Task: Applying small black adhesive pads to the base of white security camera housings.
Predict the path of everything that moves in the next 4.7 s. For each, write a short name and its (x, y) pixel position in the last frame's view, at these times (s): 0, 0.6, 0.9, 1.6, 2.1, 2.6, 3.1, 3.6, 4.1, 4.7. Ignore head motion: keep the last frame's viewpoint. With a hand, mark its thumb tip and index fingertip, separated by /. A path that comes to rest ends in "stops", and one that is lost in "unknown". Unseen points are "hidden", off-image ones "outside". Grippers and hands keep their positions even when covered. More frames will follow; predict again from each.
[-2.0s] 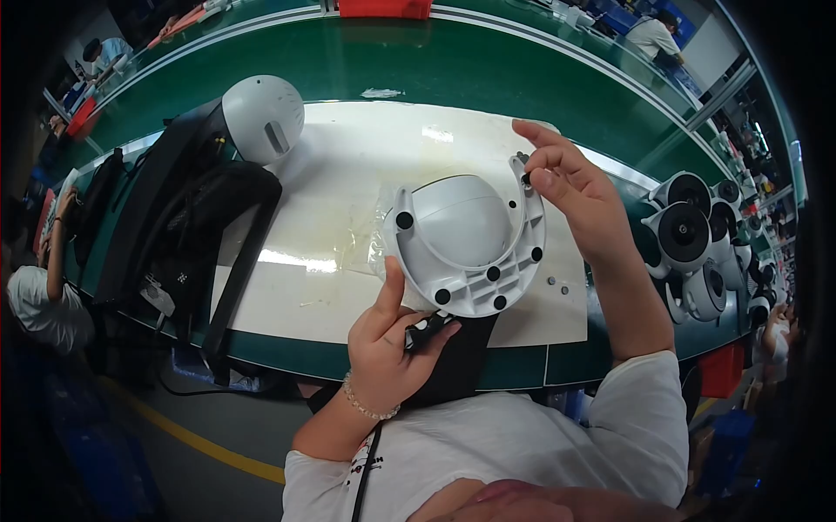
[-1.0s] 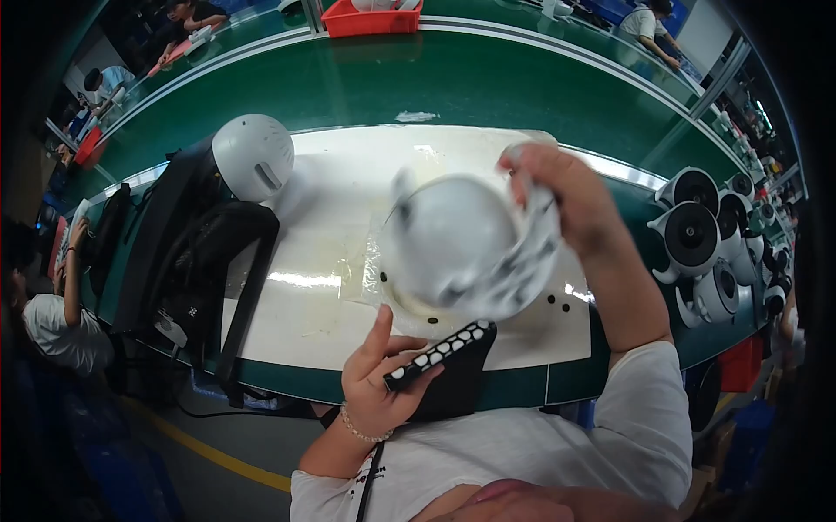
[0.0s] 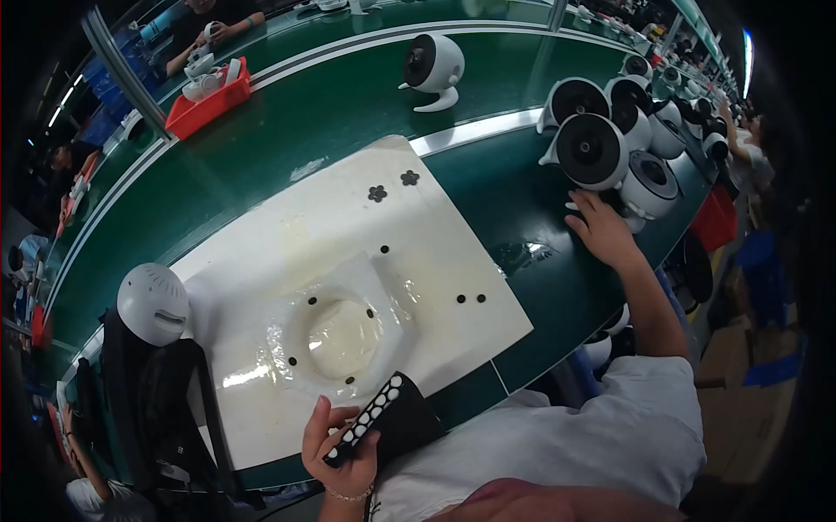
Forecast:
white camera housing with crescent base: (590, 151) (410, 324) (305, 373) (315, 352) stops
black adhesive pad sheet: (385, 420) (410, 429) (381, 436) (377, 438) (393, 422) (398, 446) (386, 441) (400, 426) (402, 410) (404, 415)
small round black pad: hidden hidden hidden hidden hidden hidden hidden hidden (308, 313) (331, 358)
small round black pad: hidden hidden hidden hidden (429, 419) (367, 422) (343, 390) (316, 350) (289, 304) (357, 371)
left hand: (375, 430)/(352, 423) (408, 441)/(380, 435) (379, 447)/(357, 444) (384, 436)/(353, 424) (386, 429)/(360, 426) (396, 429)/(385, 418) (396, 432)/(388, 407) (401, 425)/(386, 417) (388, 403)/(375, 401) (380, 406)/(371, 395)
right hand: (572, 214)/(573, 192) (480, 199)/(460, 222) (313, 270)/(313, 284) (419, 410)/(394, 398) (441, 409)/(434, 409) (404, 435)/(375, 442) (414, 470)/(392, 498) (418, 416)/(404, 441) (372, 355)/(303, 303) (394, 377)/(343, 398)

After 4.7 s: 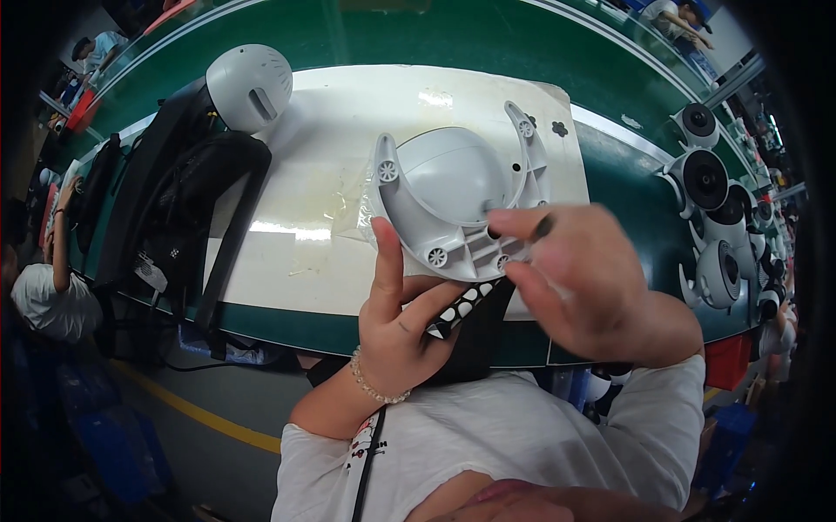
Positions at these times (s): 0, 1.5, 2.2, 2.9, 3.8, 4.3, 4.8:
white camera housing with crescent base: (456, 198) (461, 196) (461, 195) (461, 198) (461, 198) (461, 198) (437, 186)
black adhesive pad sheet: (473, 324) (471, 321) (464, 322) (457, 333) (456, 343) (460, 343) (449, 323)
small round black pad: (490, 209) (504, 262) (505, 269) stops
small round black pad: (543, 227) (556, 209) (547, 208) stops
small round black pad: hidden hidden hidden hidden hidden (489, 355) (447, 199)
small round black pad: hidden hidden hidden hidden (508, 326) (506, 420) (472, 169)
left hand: (447, 303)/(459, 284) (450, 297)/(447, 283) (442, 294)/(446, 278) (440, 335)/(425, 318) (464, 345)/(448, 309) (465, 349)/(447, 332) (458, 309)/(434, 290)
right hand: (522, 270)/(513, 248) (519, 273)/(547, 219) (550, 215)/(548, 200) (550, 318)/(569, 261) (502, 340)/(511, 334) (483, 400)/(486, 376) (468, 266)/(465, 163)

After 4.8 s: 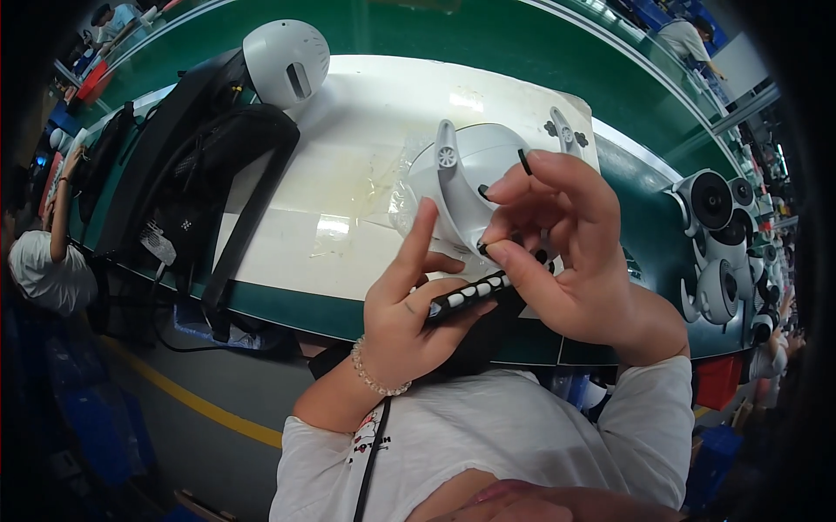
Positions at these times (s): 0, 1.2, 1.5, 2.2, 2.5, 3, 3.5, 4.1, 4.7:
white camera housing with crescent base: (481, 176) (434, 173) (510, 189) (556, 159) (568, 155) (572, 70) (655, 70) (714, 130) (714, 130)
white vented camera housing with crescent base: (717, 291) (717, 291) (717, 291) (717, 291) (717, 291) (717, 291) (717, 291) (714, 302) (673, 333)
black adhesive pad sheet: (475, 313) (478, 310) (475, 315) (468, 317) (467, 314) (479, 304) (456, 310) (464, 310) (477, 317)
small round black pad: (485, 192) (457, 171) (423, 177) (423, 177) (423, 177) hidden hidden hidden hidden
small round black pad: (525, 162) (493, 106) (584, 130) (560, 145) (560, 140) hidden hidden hidden hidden
left hand: (484, 301)/(465, 280) (481, 297)/(464, 282) (475, 294)/(456, 283) (462, 290)/(447, 272) (460, 288)/(445, 271) (462, 303)/(450, 289) (440, 308)/(424, 292) (447, 305)/(431, 285) (461, 313)/(451, 291)
right hand: (506, 256)/(528, 154) (491, 198)/(494, 91) (588, 141)/(585, 126) (572, 157)/(560, 141) (575, 172)/(569, 119) (609, 66)/(591, 65) (602, 108)/(598, 101) (666, 308)/(678, 298) (594, 381)/(624, 348)

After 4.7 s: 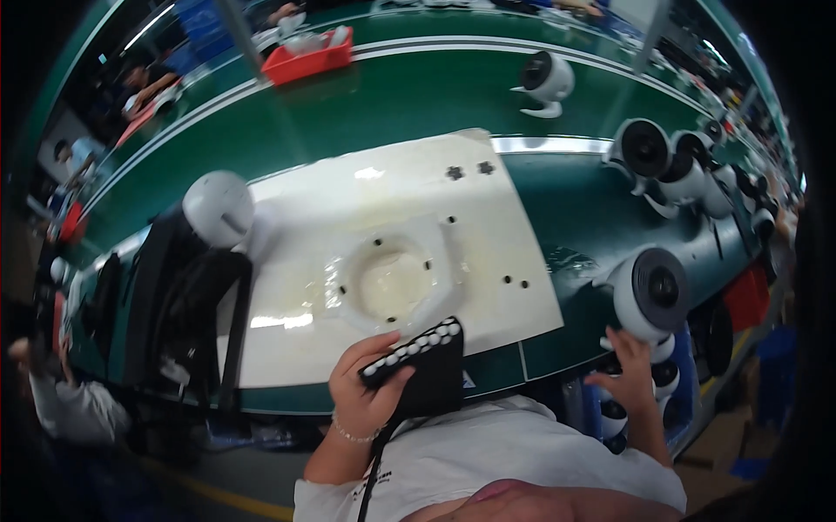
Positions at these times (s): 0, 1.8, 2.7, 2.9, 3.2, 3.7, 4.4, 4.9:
white vented camera housing with crescent base: (649, 295) (373, 267) stops
small round black pad: hidden hidden (427, 272) (410, 278) (408, 279) (406, 282) (408, 284) (407, 291)
small round black pad: hidden (466, 326) (447, 232) (423, 233) (446, 336) (402, 206) (424, 223) (395, 252)
left hand: (409, 368)/(391, 354) (413, 371)/(398, 368) (407, 366)/(390, 353) (409, 352)/(399, 334) stops
right hand: (591, 375)/(608, 332) (457, 348)/(459, 339) (448, 308)/(450, 243) (444, 308)/(424, 239) (447, 314)/(417, 326) (428, 280)/(410, 200) (436, 281)/(418, 232) (435, 294)/(408, 271)

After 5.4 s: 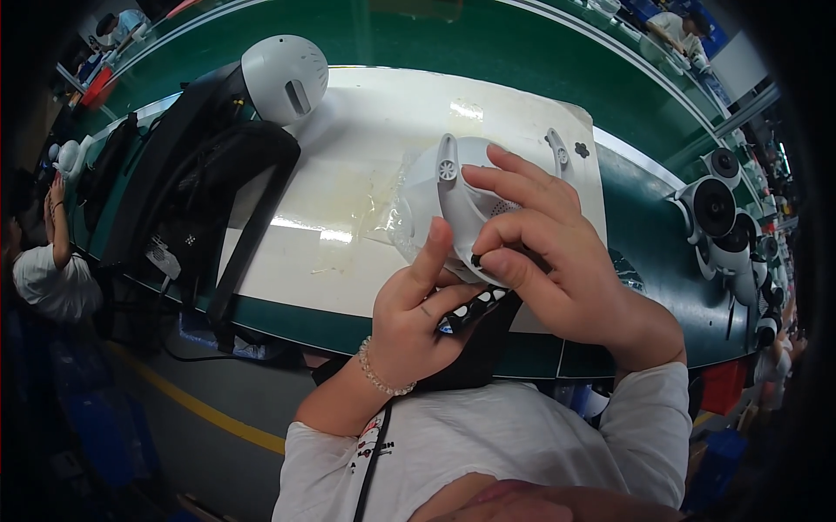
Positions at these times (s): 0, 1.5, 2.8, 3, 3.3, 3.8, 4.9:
white vented camera housing with crescent base: (470, 202) (502, 213) (494, 212) (500, 216) (501, 211) (512, 208) (504, 213)
black adhesive pad sheet: (475, 326) (485, 330) (471, 328) (465, 333) (463, 330) hidden (456, 333)
small round black pad: hidden (468, 384) (543, 148) (560, 162) (553, 166) (557, 166) (551, 161)
small round black pad: hidden (471, 437) (615, 111) (589, 96) (589, 103) (578, 130) (555, 233)
left hand: (470, 303)/(473, 289) (459, 331)/(465, 315) (466, 310)/(461, 288) (461, 311)/(457, 293) (455, 308)/(449, 293) unknown
right hand: (495, 261)/(493, 254) (478, 414)/(478, 444) (545, 188)/(564, 115) (575, 161)/(593, 100) (571, 169)/(586, 110) (582, 183)/(592, 133) (567, 238)/(566, 230)

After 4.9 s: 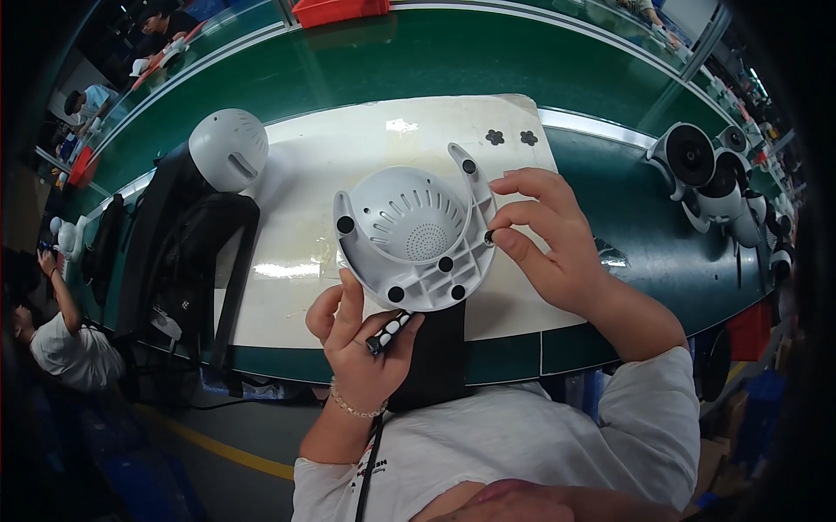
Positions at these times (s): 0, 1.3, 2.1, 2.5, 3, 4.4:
white vented camera housing with crescent base: (413, 235) (430, 191) (585, 54) stops
white camera housing with crescent base: (686, 155) (686, 155) (689, 151) (670, 170) (578, 209) (398, 230)
black adhesive pad sheet: (421, 350) (421, 340) (414, 345) (416, 340) (428, 360) (408, 371)
left hand: (413, 318)/(397, 307) (408, 330)/(396, 320) (395, 344)/(380, 331) (406, 328)/(385, 327) (424, 357)/(409, 341) (401, 379)/(375, 359)
right hand: (503, 238)/(501, 230) (502, 155)/(483, 168) (652, 181)/(654, 174) (613, 210)/(622, 193) (643, 142)/(610, 147) (615, 201)/(635, 178)

